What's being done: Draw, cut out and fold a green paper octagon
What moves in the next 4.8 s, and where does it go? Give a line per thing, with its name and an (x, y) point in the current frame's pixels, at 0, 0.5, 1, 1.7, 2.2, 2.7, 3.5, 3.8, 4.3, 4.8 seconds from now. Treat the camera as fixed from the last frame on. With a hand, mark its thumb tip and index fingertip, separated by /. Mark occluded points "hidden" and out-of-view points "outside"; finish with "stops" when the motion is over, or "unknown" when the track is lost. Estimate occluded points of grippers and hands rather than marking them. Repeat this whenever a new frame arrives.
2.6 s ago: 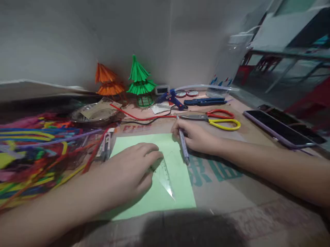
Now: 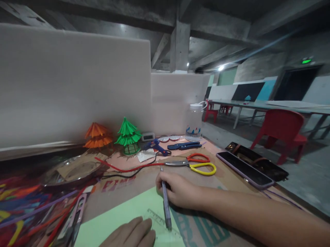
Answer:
clear plastic triangle ruler: hidden (158, 234) (155, 225) (152, 227) (151, 223) (152, 225) stops
purple mechanical pencil: (166, 200) (166, 194) (174, 227) (177, 218) stops
right hand: (164, 189)/(159, 188) (161, 186)/(161, 186) (165, 227)/(163, 218) (164, 220)/(168, 223) unknown

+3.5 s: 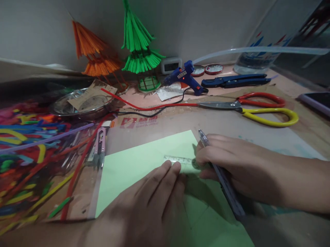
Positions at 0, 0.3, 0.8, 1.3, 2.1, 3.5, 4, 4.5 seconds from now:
purple mechanical pencil: (220, 174) (220, 174) (220, 174) (220, 175) (220, 175) (207, 129) (218, 149) (222, 139)
left hand: (168, 205)/(181, 180) (170, 202)/(180, 181) (168, 206)/(180, 180) (171, 202)/(179, 180) (174, 200)/(180, 179) (175, 201)/(188, 179) (177, 200)/(186, 177) unknown
right hand: (200, 169)/(206, 172) (200, 170)/(207, 173) (199, 171)/(206, 172) (199, 171)/(206, 172) (200, 170)/(205, 172) (168, 146)/(181, 147) (170, 154)/(184, 155) (178, 153)/(192, 153)

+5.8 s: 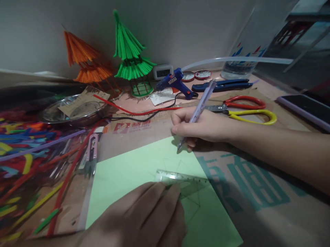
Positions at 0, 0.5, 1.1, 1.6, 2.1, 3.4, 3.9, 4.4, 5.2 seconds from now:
light green paper sheet: (157, 193) (157, 193) (154, 204) (159, 189) (168, 189) stops
clear plastic triangle ruler: (175, 182) (172, 191) (172, 191) (172, 191) (184, 217) (188, 186) stops
purple mechanical pencil: (197, 115) (195, 116) (199, 149) (209, 169) (214, 163) (246, 206) (244, 211) stops
right hand: (169, 134)/(183, 131) (165, 134)/(183, 129) (174, 147)/(170, 141) (186, 160)/(187, 154) (194, 158)/(192, 150) (206, 188)/(216, 182) (211, 200)/(215, 197) (210, 194)/(218, 195) (210, 194)/(216, 195)

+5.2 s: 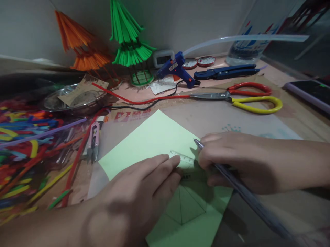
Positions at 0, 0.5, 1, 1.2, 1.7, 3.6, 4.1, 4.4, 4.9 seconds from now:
purple mechanical pencil: (240, 190) (241, 189) (241, 189) (242, 187) (244, 184) (225, 113) (201, 109) (201, 112) (201, 116)
left hand: (165, 189)/(184, 173) (163, 182)/(183, 166) (169, 183)/(186, 168) (165, 190)/(182, 175) (162, 197)/(187, 175) unknown
right hand: (208, 177)/(214, 177) (208, 178)/(213, 178) (211, 178)/(213, 177) (215, 179)/(217, 177) (215, 178)/(215, 175) (180, 142)/(192, 137) (169, 138)/(187, 135) (168, 139)/(187, 137) (169, 142)/(188, 138)

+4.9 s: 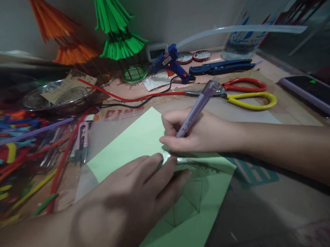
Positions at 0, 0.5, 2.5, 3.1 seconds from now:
light green paper sheet: (162, 172) (162, 172) (162, 172) (164, 157)
clear plastic triangle ruler: (181, 171) (182, 170) (167, 182) (167, 182)
purple mechanical pencil: (195, 113) (195, 112) (206, 96) (197, 111)
left hand: (168, 190)/(184, 172) (162, 189)/(185, 172) (129, 149)/(125, 132) (130, 132)/(147, 126)
right hand: (162, 141)/(181, 137) (166, 143)/(186, 137) (168, 92)/(167, 103) (168, 110)/(170, 98)

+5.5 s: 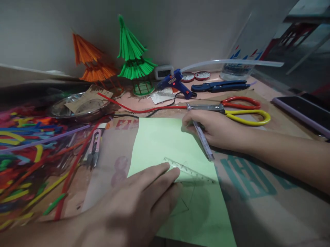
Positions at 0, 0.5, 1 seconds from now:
left hand: (165, 219)/(187, 190) (170, 180)/(180, 173) (160, 192)/(185, 174)

